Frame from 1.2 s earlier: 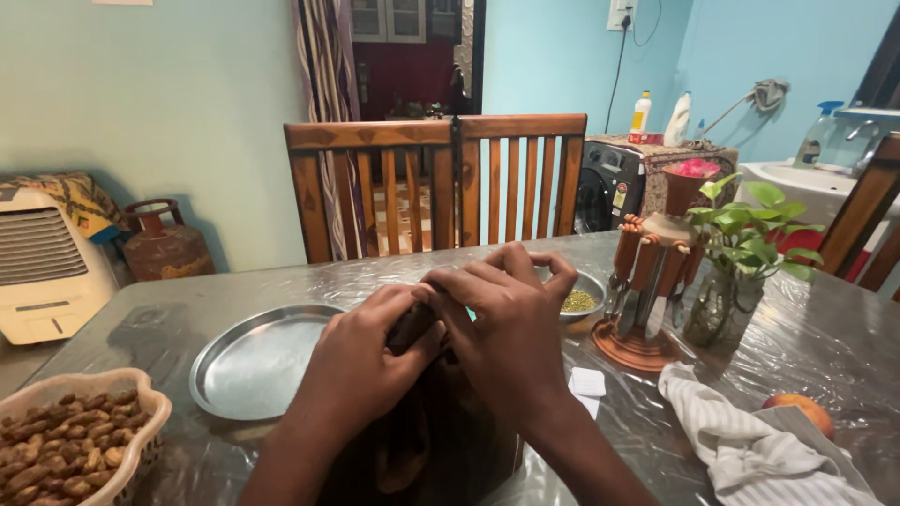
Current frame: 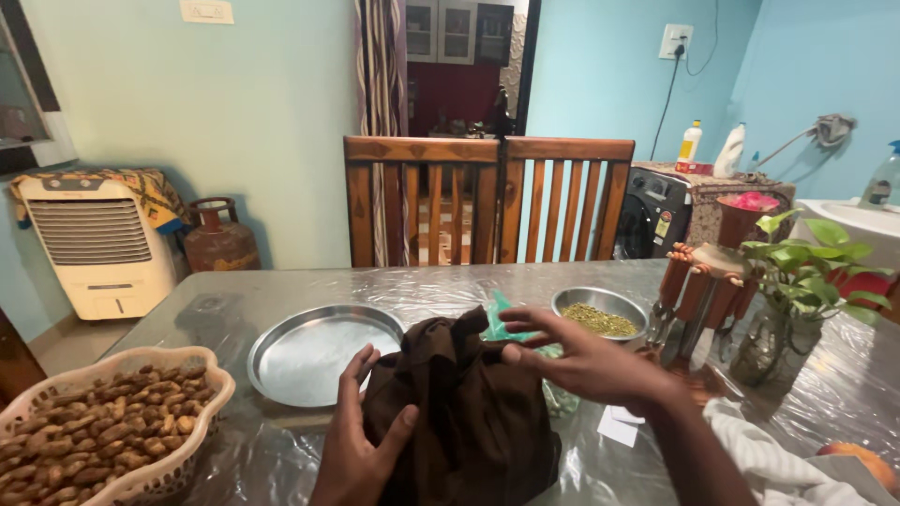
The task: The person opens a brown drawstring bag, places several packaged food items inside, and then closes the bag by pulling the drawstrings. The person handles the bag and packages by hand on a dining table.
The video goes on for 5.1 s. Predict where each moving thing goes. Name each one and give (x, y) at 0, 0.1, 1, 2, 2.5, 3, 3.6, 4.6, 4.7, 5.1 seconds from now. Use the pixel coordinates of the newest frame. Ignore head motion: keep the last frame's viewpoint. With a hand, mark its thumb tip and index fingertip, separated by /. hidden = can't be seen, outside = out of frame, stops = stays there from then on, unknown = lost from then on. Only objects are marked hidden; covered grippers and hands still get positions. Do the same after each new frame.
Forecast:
dark brown cloth bag: (461, 419) (458, 419) (456, 425) (468, 430) (469, 426) (475, 422) (509, 423) (794, 459) (806, 458) (806, 458)
white striped cloth: (787, 471) (787, 471) (787, 471) (787, 471) (769, 480) outside stops
left hand: (413, 408)/(365, 352) (406, 407)/(366, 355) (434, 484)/(381, 353) (431, 469)/(384, 363) (433, 465)/(385, 361) (426, 453)/(380, 362) (418, 420)/(398, 358) (678, 418)/(631, 405) (638, 440)/(609, 414) (405, 411)/(391, 370)
right hand: (509, 353)/(500, 321) (505, 369)/(493, 335) (522, 389)/(504, 385) (572, 402)/(563, 379) outside (691, 466)/(716, 434) (547, 376)/(527, 384) (803, 393)/(798, 399) (815, 372)/(820, 371) (510, 360)/(525, 285)

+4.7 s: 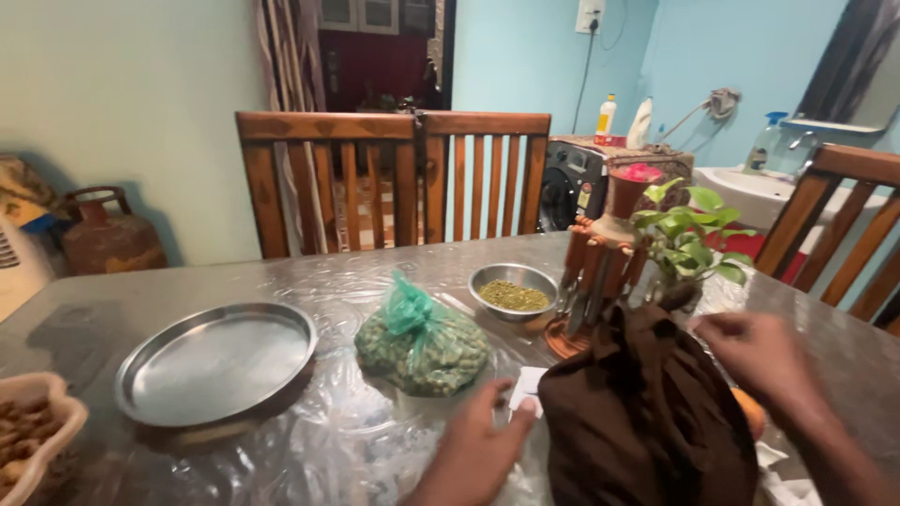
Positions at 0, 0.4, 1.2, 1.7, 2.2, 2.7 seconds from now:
round steel plate: (218, 363) (216, 359) (222, 484) stops
green plastic bag of beans: (419, 342) (419, 342) (411, 360) (446, 369) (446, 410) (489, 431)
plastic basket of peanuts: (25, 436) (25, 436) (25, 436) outside (333, 326) (397, 350)
left hand: (532, 407)/(511, 383) (304, 405)/(288, 362) (190, 469)/(164, 408) (121, 435)/(109, 385) (346, 385)/(354, 356) (408, 409)/(416, 380)
right hand: (692, 324)/(697, 323) (407, 341)/(420, 262) (450, 337)/(449, 309) (474, 338)/(472, 307) (466, 357)/(472, 296) (514, 381)/(519, 350)

